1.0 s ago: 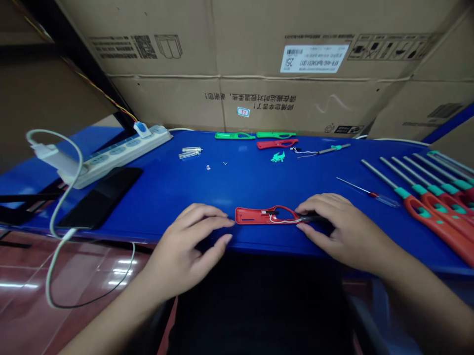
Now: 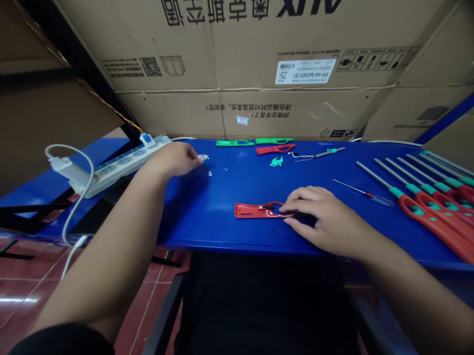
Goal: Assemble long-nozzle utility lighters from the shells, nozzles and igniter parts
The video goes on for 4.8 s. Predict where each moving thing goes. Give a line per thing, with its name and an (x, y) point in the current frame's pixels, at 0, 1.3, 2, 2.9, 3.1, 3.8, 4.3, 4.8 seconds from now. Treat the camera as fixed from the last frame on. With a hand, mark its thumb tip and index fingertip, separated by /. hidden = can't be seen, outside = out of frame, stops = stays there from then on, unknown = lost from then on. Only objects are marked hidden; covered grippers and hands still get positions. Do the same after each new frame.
red lighter shell with nozzle and wires: (267, 210) (277, 213) (274, 222) (271, 222) stops
teal plastic trigger: (278, 162) (279, 193) (278, 219) (276, 222) (276, 221) stops
clear gas tank with valve: (201, 160) (190, 179) stops
left hand: (204, 166)/(199, 165) (277, 193)/(277, 187) (263, 229)/(274, 215) (260, 230)/(264, 218) (260, 229)/(265, 217) (262, 229)/(268, 219) (263, 230)/(270, 218) (263, 230)/(267, 224)
right hand: (290, 218)/(280, 212) (288, 201)/(282, 201) (296, 228)/(286, 226) (292, 228)/(286, 230) (293, 226)/(286, 229) (288, 228)/(279, 229) (291, 227)/(279, 228) (290, 227)/(274, 225)

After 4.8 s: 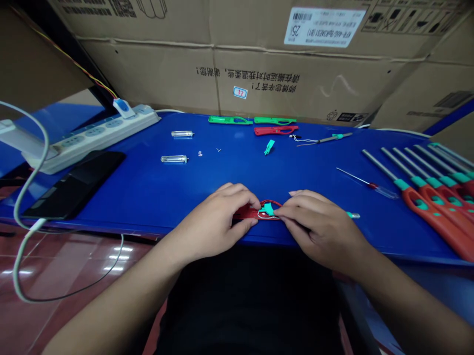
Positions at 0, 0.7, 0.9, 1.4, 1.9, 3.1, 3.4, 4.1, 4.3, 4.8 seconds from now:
left hand: (256, 220)/(261, 214) (257, 222)/(265, 213) (255, 221)/(264, 211) (256, 221)/(264, 211) (252, 219)/(270, 216) (247, 219)/(271, 223) (248, 220)/(272, 224) (250, 219)/(269, 202) (253, 217)/(271, 212) (250, 220)/(258, 195)
right hand: (286, 217)/(269, 215) (291, 216)/(277, 217) (287, 216)/(274, 218) (287, 218)/(271, 216) (287, 217)/(273, 214) (286, 218)/(269, 220) (282, 216)/(272, 220) (280, 212)/(273, 220) (274, 211)/(268, 218) (268, 208)/(268, 214)

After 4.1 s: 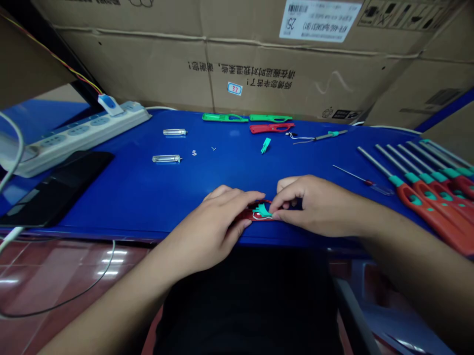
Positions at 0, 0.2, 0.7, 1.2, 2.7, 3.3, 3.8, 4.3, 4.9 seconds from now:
clear gas tank with valve: (167, 159) (167, 159) (167, 159) (167, 159) (181, 188) (232, 191) (238, 201) (227, 186) (229, 186)
tiny white valve piece: (194, 152) (194, 152) (194, 152) (194, 152) hidden hidden hidden (250, 181) (247, 184)
left hand: (247, 220)/(266, 202) (250, 219)/(269, 212) (247, 221)/(256, 195) (251, 221)/(262, 195) (196, 186)/(191, 182) (242, 198)/(241, 187) (244, 206)/(247, 198) (236, 191)/(237, 182) (235, 190)/(235, 182)
right hand: (278, 212)/(271, 220) (272, 211)/(266, 218) (266, 208)/(266, 215) (265, 204)/(270, 211) (212, 163)/(213, 163) (260, 178)/(258, 180) (246, 186)/(246, 189) (256, 182)/(251, 184) (257, 180)/(251, 185)

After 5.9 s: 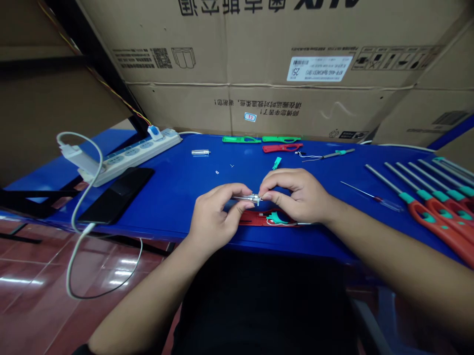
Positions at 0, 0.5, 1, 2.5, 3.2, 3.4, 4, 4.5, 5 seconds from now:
clear gas tank with valve: (245, 198) (244, 198) (244, 196) (247, 201) (246, 201) (248, 211) (249, 219) stops
tiny white valve piece: (258, 197) (257, 198) (255, 198) (260, 202) (259, 200) (260, 210) (262, 219) stops
left hand: (248, 200)/(249, 196) (247, 200)/(248, 196) (246, 198)/(248, 194) (252, 204)/(252, 200) (252, 207)/(250, 199) (255, 217)/(256, 207) (258, 224)/(259, 220) (261, 229)/(258, 220) (261, 223)/(259, 219)
right hand: (263, 195)/(262, 200) (262, 195)/(261, 200) (258, 202)/(260, 205) (268, 203)/(267, 205) (275, 190)/(267, 190) (294, 204)/(285, 196) (321, 228)/(307, 216) (324, 223)/(307, 215) (325, 224)/(308, 215)

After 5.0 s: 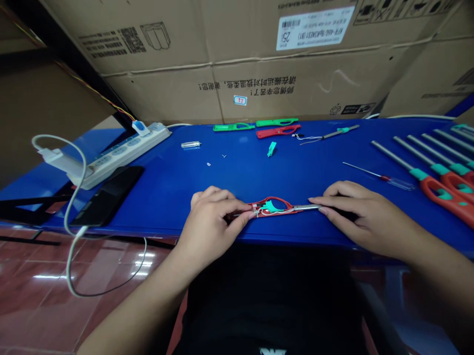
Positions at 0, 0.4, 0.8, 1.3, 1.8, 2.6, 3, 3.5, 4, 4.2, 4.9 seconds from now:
red lighter shell with nozzle and wires: (267, 208) (262, 209) (259, 209) (260, 208) (261, 209) (258, 210) (254, 213) stops
teal plastic trigger: (269, 206) (267, 206) (264, 208) (266, 205) (266, 206) (266, 213) stops
clear gas tank with valve: (244, 213) (243, 213) (241, 211) (243, 211) (244, 213) (236, 217) (236, 220) (236, 220) (237, 216) (236, 216) (233, 217)
tiny white valve piece: (258, 212) (257, 211) (255, 209) (256, 211) (256, 211) (248, 218) (247, 222) (247, 221) (248, 218) (247, 217) (244, 218)
left hand: (255, 214)/(253, 210) (254, 214)/(251, 211) (250, 212)/(251, 206) (249, 214)/(256, 210) (249, 214)/(256, 211) (239, 220)/(246, 214) (239, 223)/(245, 218) (240, 223)/(245, 218) (241, 221)/(246, 214) stops
right hand: (325, 210)/(306, 202) (280, 229)/(263, 214) (277, 227)/(261, 205) (281, 221)/(266, 213) (275, 220)/(259, 214) (259, 217)/(254, 219) (257, 218)/(253, 223) (258, 218)/(256, 221) (255, 219)/(252, 223) stops

